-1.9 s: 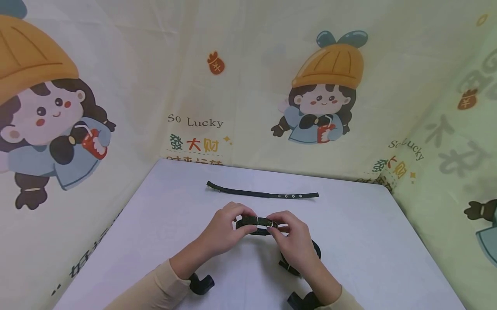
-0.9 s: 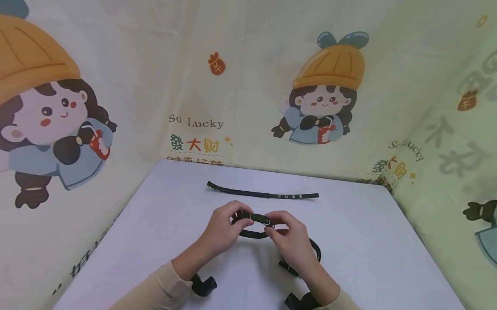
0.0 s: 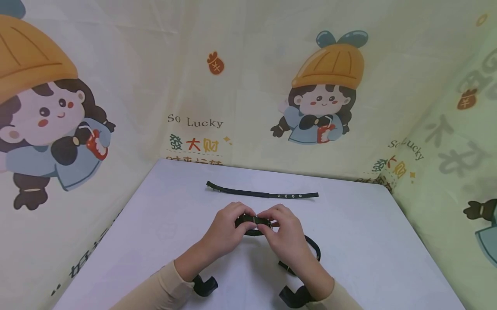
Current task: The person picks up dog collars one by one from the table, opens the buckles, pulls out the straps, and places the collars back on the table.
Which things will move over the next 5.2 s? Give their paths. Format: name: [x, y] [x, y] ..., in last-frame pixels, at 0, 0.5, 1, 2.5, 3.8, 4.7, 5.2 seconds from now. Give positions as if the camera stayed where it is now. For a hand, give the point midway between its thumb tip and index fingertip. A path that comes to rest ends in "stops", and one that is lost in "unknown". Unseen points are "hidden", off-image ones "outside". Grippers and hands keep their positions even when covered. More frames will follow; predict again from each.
right hand: [257, 226] [260, 224] [262, 222] [264, 215] [271, 211] stops

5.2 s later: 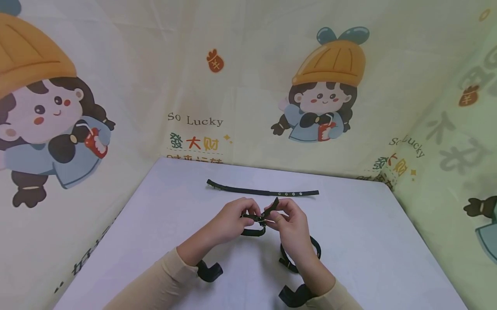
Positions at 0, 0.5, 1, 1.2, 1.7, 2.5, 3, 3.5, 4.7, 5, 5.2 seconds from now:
black dog collar: [257, 221] [257, 223] [257, 222] [258, 221] [259, 222] [253, 229] [253, 231] [255, 230] [254, 231] [252, 244] [251, 244]
left hand: [257, 221] [255, 224] [255, 221] [255, 221] [256, 221] [253, 212] [253, 208] [250, 208] [243, 212] stops
right hand: [270, 210] [269, 212] [269, 210] [270, 209] [266, 209] [264, 213] [266, 214] [269, 215] [275, 216] [268, 218] [266, 220]

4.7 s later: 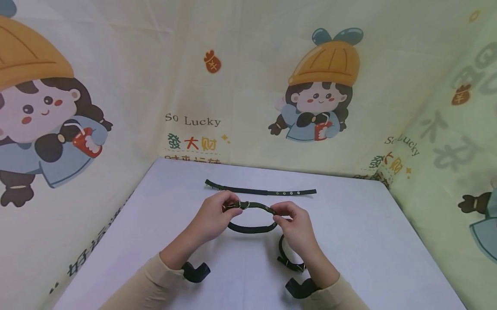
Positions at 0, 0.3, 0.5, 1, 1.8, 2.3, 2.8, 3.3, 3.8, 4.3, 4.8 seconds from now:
black dog collar: [252, 230] [250, 243] [249, 242] [248, 239] [248, 234] [253, 223] [256, 215] [260, 204] stops
left hand: [240, 211] [243, 211] [244, 211] [235, 201] [221, 195] [210, 190] [205, 189] stops
right hand: [272, 215] [266, 217] [264, 218] [274, 211] [295, 204] [305, 201] [313, 200] stops

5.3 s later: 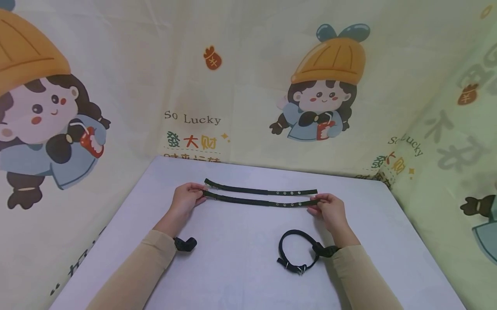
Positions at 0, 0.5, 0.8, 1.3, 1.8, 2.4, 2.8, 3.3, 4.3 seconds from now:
left hand: [201, 191] [196, 191] [193, 190] [193, 188] [208, 188] [237, 198] [253, 209] [269, 223] [286, 249]
right hand: [318, 202] [325, 203] [329, 204] [329, 205] [328, 206] [324, 209] [318, 216] [312, 227] [302, 260]

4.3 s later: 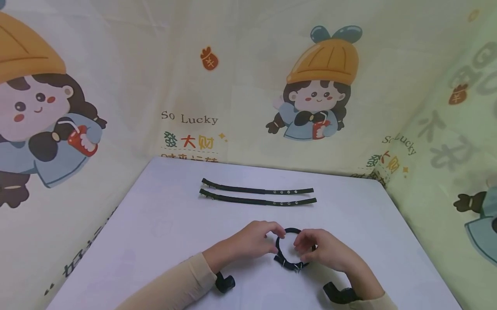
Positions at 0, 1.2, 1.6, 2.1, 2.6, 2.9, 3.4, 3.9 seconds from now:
black dog collar: [295, 249] [292, 248] [290, 245] [289, 240] [287, 236] [285, 232] [283, 228] [279, 225]
left hand: [282, 246] [282, 260] [281, 256] [281, 245] [278, 239] [278, 234] [275, 226] [275, 220]
right hand: [298, 257] [300, 265] [299, 257] [297, 245] [295, 236] [294, 232] [288, 229] [287, 226]

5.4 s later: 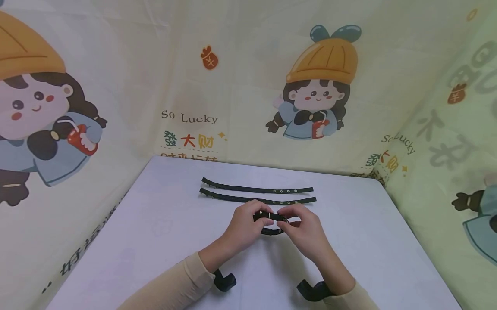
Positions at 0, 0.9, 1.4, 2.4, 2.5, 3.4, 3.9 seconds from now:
right hand: [278, 220] [279, 217] [281, 215] [281, 215] [281, 214] [283, 209] [283, 208]

